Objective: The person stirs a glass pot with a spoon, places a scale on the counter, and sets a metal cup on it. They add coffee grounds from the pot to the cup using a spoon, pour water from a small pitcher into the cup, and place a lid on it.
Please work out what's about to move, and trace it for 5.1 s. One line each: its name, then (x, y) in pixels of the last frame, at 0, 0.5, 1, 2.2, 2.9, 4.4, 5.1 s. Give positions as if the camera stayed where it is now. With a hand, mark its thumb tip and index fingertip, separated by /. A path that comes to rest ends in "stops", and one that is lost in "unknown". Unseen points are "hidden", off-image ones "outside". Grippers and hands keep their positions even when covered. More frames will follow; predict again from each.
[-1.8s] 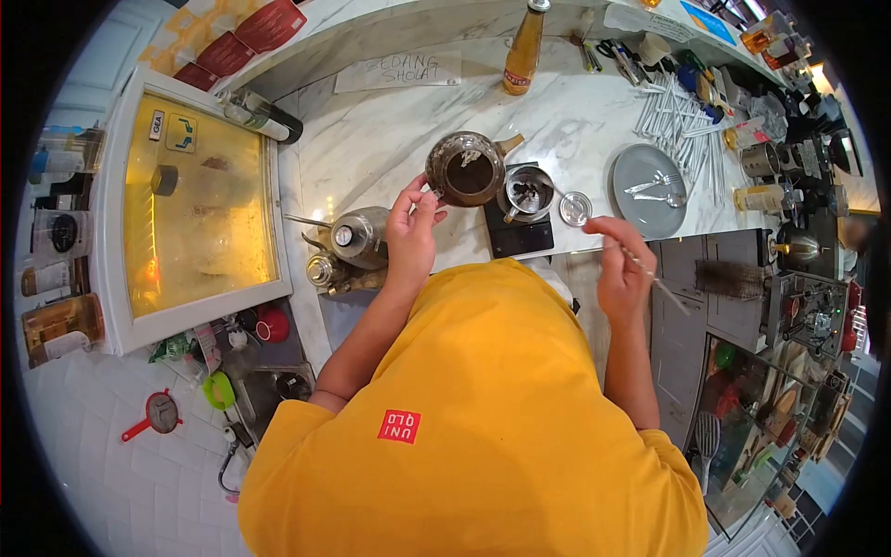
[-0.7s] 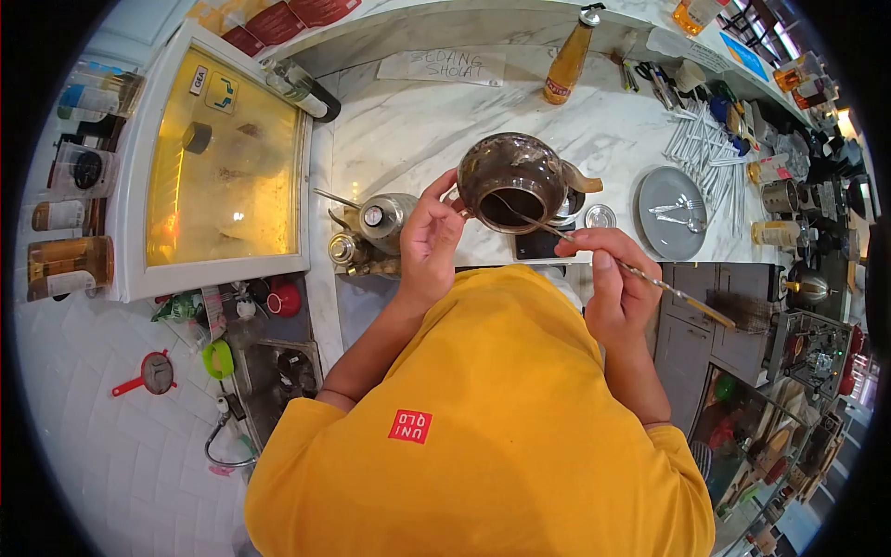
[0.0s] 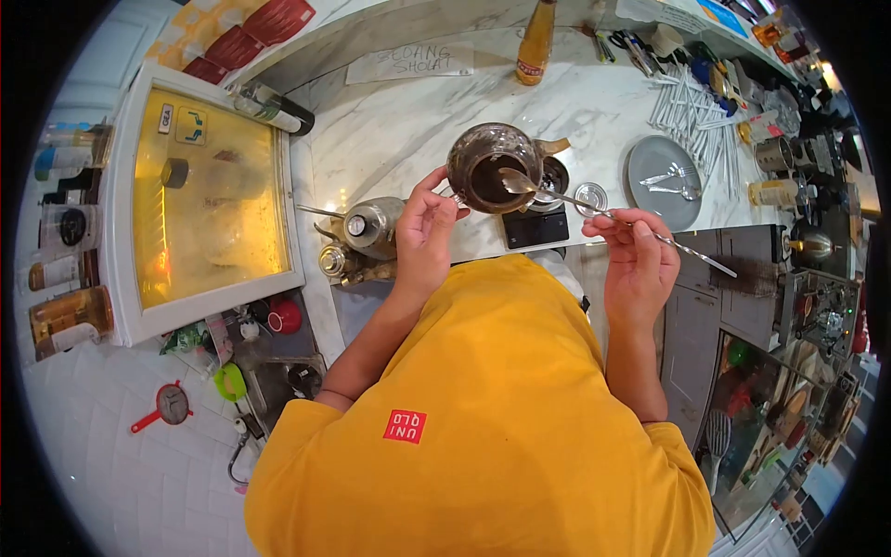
long twisted metal bar spoon: (618, 219) (628, 232) (617, 239) (601, 234) (628, 238) (599, 237) (640, 223)
right hand: (641, 225)/(617, 211) (628, 232)/(614, 219) (619, 240)/(607, 226) (603, 231)/(579, 217) (624, 234)/(611, 222) (588, 233)/(565, 227) (659, 232)/(636, 218)

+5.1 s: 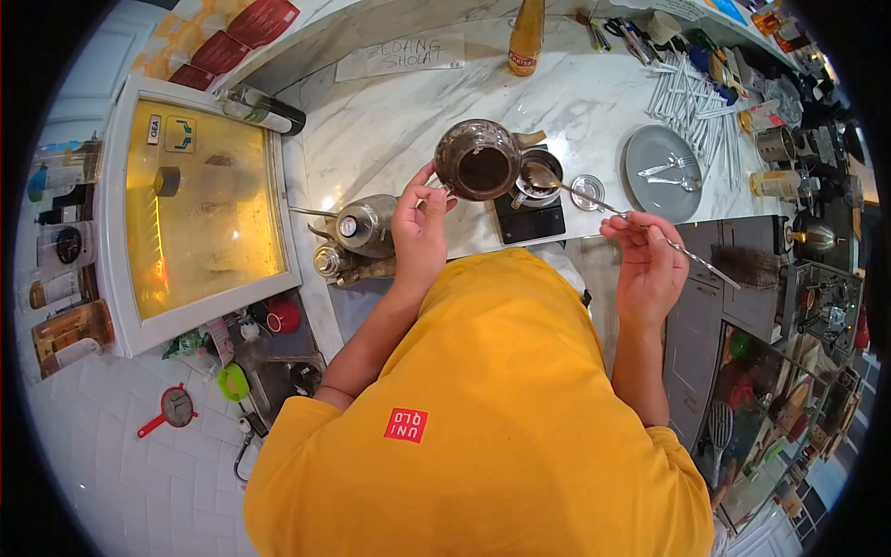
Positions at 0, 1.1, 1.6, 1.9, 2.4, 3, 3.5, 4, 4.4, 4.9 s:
glass teapot with coffee grounds: (477, 159) (472, 156) (468, 156) (476, 160) (503, 159) (540, 149) (504, 137) (467, 158) (459, 166) (499, 155)
long twisted metal bar spoon: (635, 221) (600, 234) (611, 236) (640, 241) (629, 227) (655, 185) (674, 170) (624, 184) (619, 185) (673, 195)
left hand: (437, 189)/(444, 195) (430, 186)/(439, 192) (430, 186)/(436, 193) (433, 192)/(441, 194) (455, 202)/(462, 202) (498, 197)/(502, 197) (472, 181)/(482, 186) (442, 204)/(451, 207) (437, 211)/(447, 214) (462, 207)/(467, 204)
right hand: (655, 230)/(630, 216) (593, 228)/(583, 217) (604, 228)/(592, 217) (651, 248)/(632, 223) (606, 216)/(585, 208) (654, 182)/(630, 179) (686, 171)/(663, 163) (614, 183)/(597, 181) (611, 184)/(595, 181) (661, 191)/(645, 181)

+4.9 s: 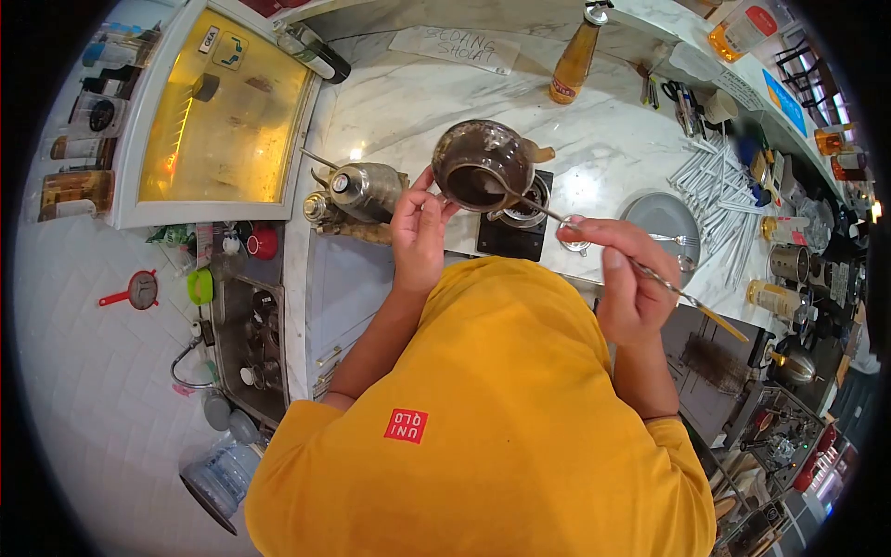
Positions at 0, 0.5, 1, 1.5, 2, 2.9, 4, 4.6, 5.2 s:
glass teapot with coffee grounds: (482, 164) (480, 166) (481, 159) (482, 161) (461, 166) (450, 165) (466, 147) (480, 144) (475, 142)
long twisted metal bar spoon: (617, 253) (581, 248) (570, 207) (598, 202) (619, 236) (570, 249) (519, 252) (554, 213) (608, 257)
left hand: (430, 200)/(436, 198) (426, 203)/(433, 204) (428, 196)/(436, 200) (439, 192)/(448, 198) (425, 195)/(432, 203) (412, 193)/(420, 198) (404, 169)/(415, 174) (423, 167)/(431, 168) (431, 163)/(436, 171)
right hand: (607, 246)/(589, 230) (545, 228)/(531, 217) (566, 204)/(541, 195) (610, 202)/(587, 191) (627, 236)/(608, 225) (570, 251)/(559, 236) (504, 235)/(487, 219) (558, 213)/(535, 198) (620, 267)/(604, 246)

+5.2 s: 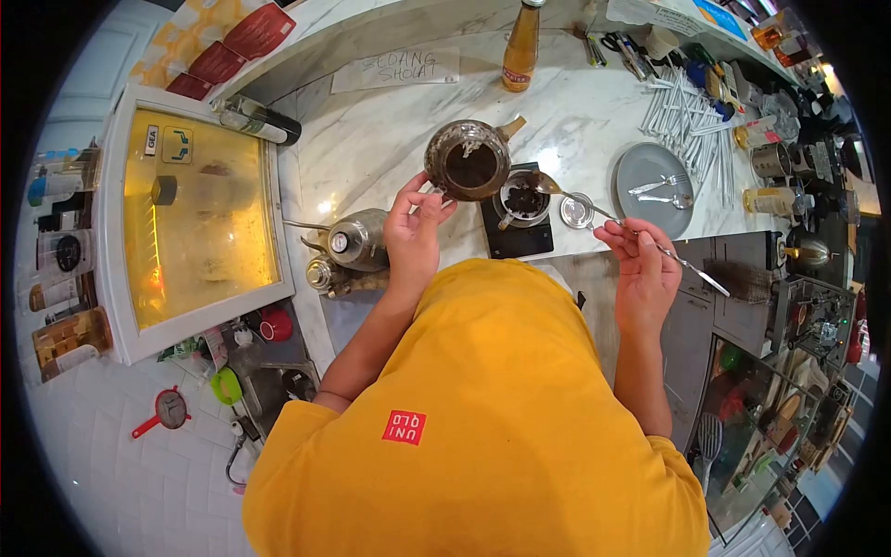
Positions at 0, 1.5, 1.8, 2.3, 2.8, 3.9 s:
glass teapot with coffee grounds: (466, 160) (452, 182) (453, 187) (451, 185) (449, 182) (460, 122)
long twisted metal bar spoon: (632, 228) (579, 241) (568, 239) (571, 240) (628, 204) (522, 130)
left hand: (431, 195)/(437, 200) (422, 218)/(429, 225) (424, 223)/(430, 230) unknown
right hand: (645, 234)/(624, 220) (562, 246)/(552, 229) (558, 251)/(544, 234) (555, 244)/(545, 230) (650, 224)/(624, 210) (598, 135)/(585, 134)

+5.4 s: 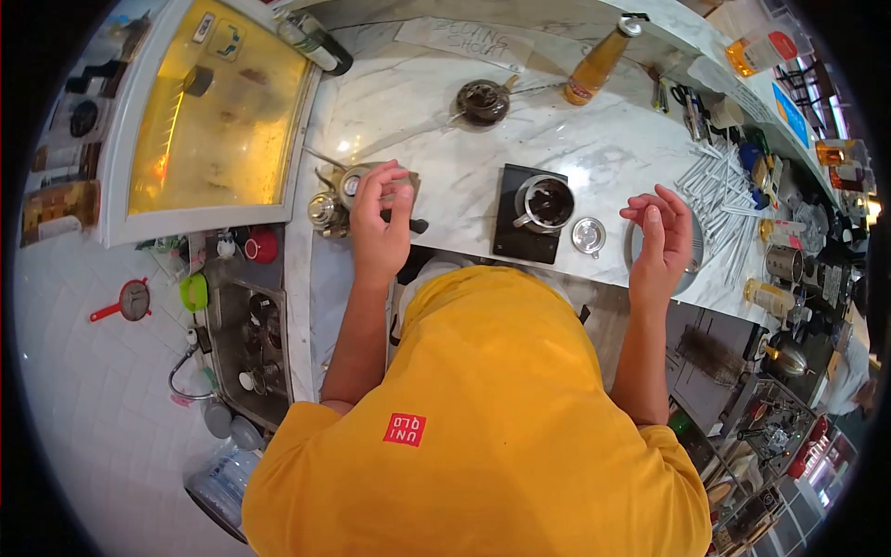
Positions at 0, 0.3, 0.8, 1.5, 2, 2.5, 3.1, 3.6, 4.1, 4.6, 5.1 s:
small steel gooseneck pitcher with lid: (327, 212) (327, 212) (327, 212) (326, 211) (325, 212) (326, 211) (341, 239) (361, 254) (373, 246) (362, 250) (359, 252)
left hand: (408, 187)/(403, 172) (297, 222)/(294, 209) (252, 271)/(252, 261) (255, 280)/(256, 272) (258, 279)/(259, 271) (259, 279)/(259, 271) (289, 301)/(281, 265) (353, 288)/(339, 255) (367, 264)/(348, 236) (355, 261)/(338, 234) (318, 269)/(296, 238)
right hand: (651, 209)/(655, 186) (513, 220)/(518, 190) (322, 235)/(333, 238) (326, 218)/(326, 243) (330, 214)/(325, 243) (332, 218)/(329, 241) (345, 243)/(353, 263) (367, 257)/(374, 279) (381, 253)/(392, 276) (366, 254)/(383, 277) (366, 253)/(380, 279)

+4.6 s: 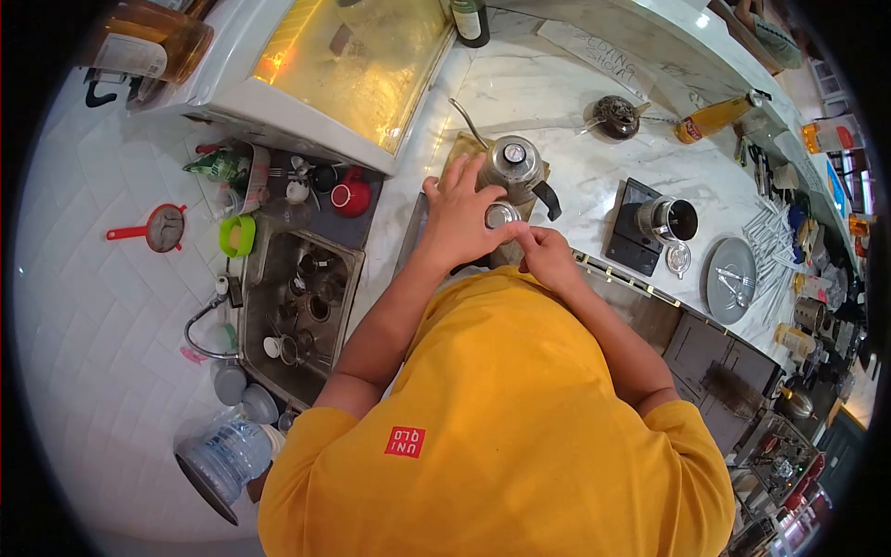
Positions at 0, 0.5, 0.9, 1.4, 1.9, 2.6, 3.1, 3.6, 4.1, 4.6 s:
small steel gooseneck pitcher with lid: (503, 221) (504, 222) (553, 244) (661, 280) (709, 295) (706, 284) (708, 285) (708, 284) (716, 283) (723, 281)
left hand: (519, 228)/(499, 196) (494, 223)/(470, 183) (504, 249)/(480, 208) (615, 269)/(608, 235) (648, 271)/(647, 248) (660, 235)/(657, 226) stops
right hand: (514, 225)/(518, 254) (519, 224)/(520, 254) (573, 253)/(569, 282) (673, 292)/(660, 319) (717, 305)/(702, 327) (711, 298)/(692, 312) (714, 299)/(695, 318) (714, 297)/(695, 320) (721, 296)/(707, 322) (726, 293)/(715, 325)

